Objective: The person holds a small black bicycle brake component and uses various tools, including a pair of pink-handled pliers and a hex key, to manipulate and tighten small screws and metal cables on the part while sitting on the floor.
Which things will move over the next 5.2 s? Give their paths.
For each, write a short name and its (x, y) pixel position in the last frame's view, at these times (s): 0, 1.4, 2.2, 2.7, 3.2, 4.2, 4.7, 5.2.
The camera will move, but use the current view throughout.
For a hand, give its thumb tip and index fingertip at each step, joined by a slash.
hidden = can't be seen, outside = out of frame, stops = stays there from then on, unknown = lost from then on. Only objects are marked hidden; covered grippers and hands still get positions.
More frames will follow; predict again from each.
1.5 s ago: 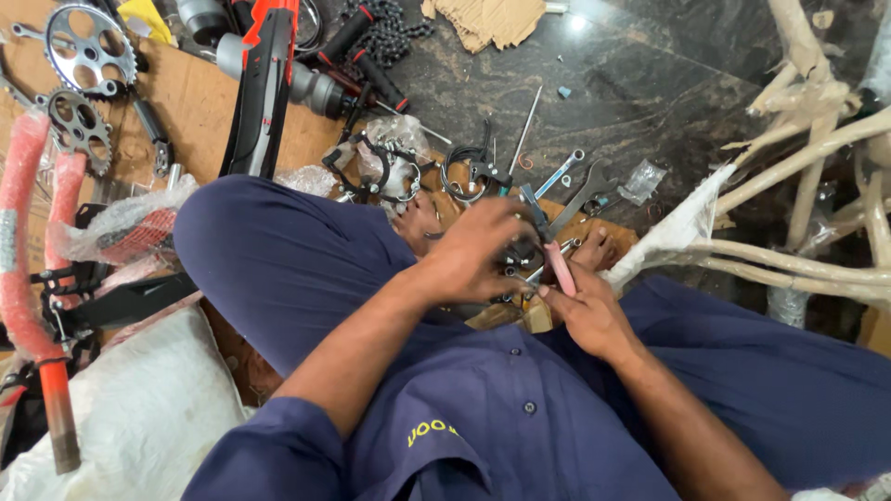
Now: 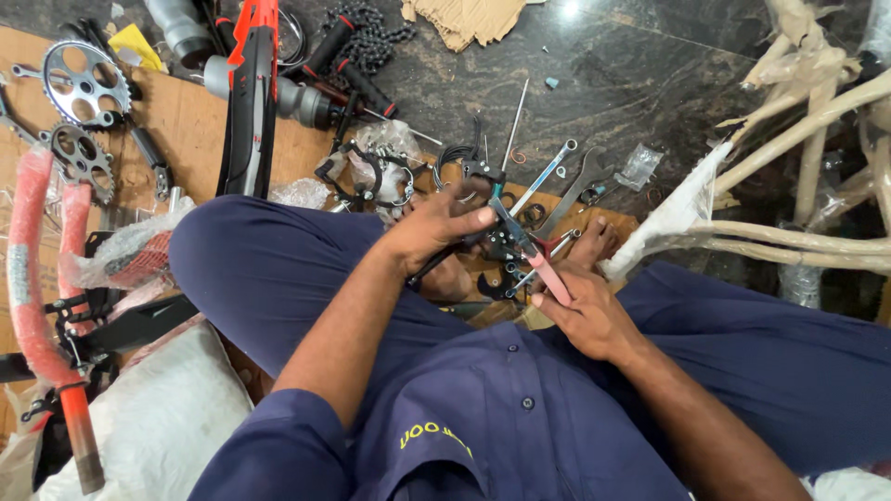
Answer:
pink-handled pliers: (533, 257) (573, 226) (570, 215) (570, 210) (546, 226) (532, 236) (532, 249) (534, 242)
small black brake component: (477, 167) (477, 167) (481, 159) (484, 154) (468, 169) (482, 191) (490, 203) (487, 209)
coiled black cable: (454, 167) (454, 167) (493, 164) (520, 162) (521, 154) stops
left hand: (489, 211)/(495, 196) (499, 230)/(489, 184) (487, 177)/(486, 166) (484, 174)/(471, 145) (486, 188)/(463, 146) (477, 212)/(483, 172) (492, 228)/(488, 151) (498, 240)/(476, 179)
right hand: (535, 298)/(537, 280) (556, 253)/(554, 233) (559, 250)/(562, 224) (558, 249)/(560, 235) (541, 267)/(543, 240) (531, 292)/(527, 259) (534, 299)/(536, 285) (536, 293)/(533, 264)

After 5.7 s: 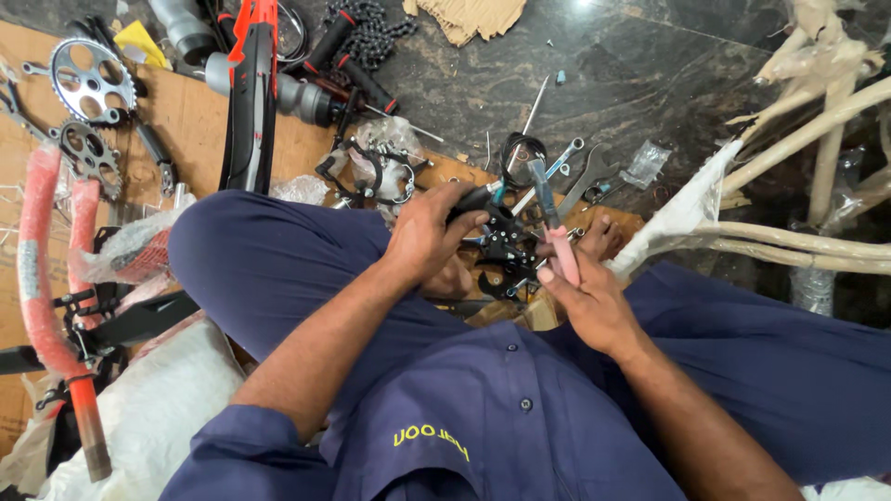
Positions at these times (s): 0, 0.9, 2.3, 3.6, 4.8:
pink-handled pliers: (555, 232) (578, 218) (534, 230) (527, 244) (519, 246)
small black brake component: (476, 205) (487, 216) (495, 229) (485, 208) (474, 198)
left hand: (483, 219)/(472, 190) (489, 226)/(482, 196) (501, 235)/(505, 215) (488, 222)/(480, 202) (487, 216)/(483, 194)
right hand: (541, 277)/(540, 253) (550, 266)/(555, 249) (519, 270)/(527, 255) (522, 297)/(527, 283) (512, 296)/(518, 280)

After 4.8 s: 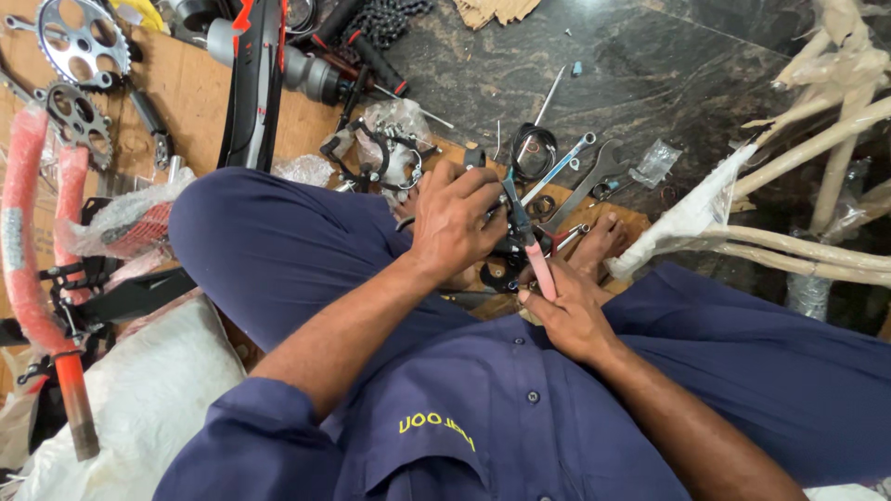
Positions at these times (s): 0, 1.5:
small black brake component: (490, 195) (498, 219)
left hand: (502, 214)/(500, 191) (504, 254)/(500, 187)
right hand: (522, 295)/(528, 279) (539, 301)/(536, 262)

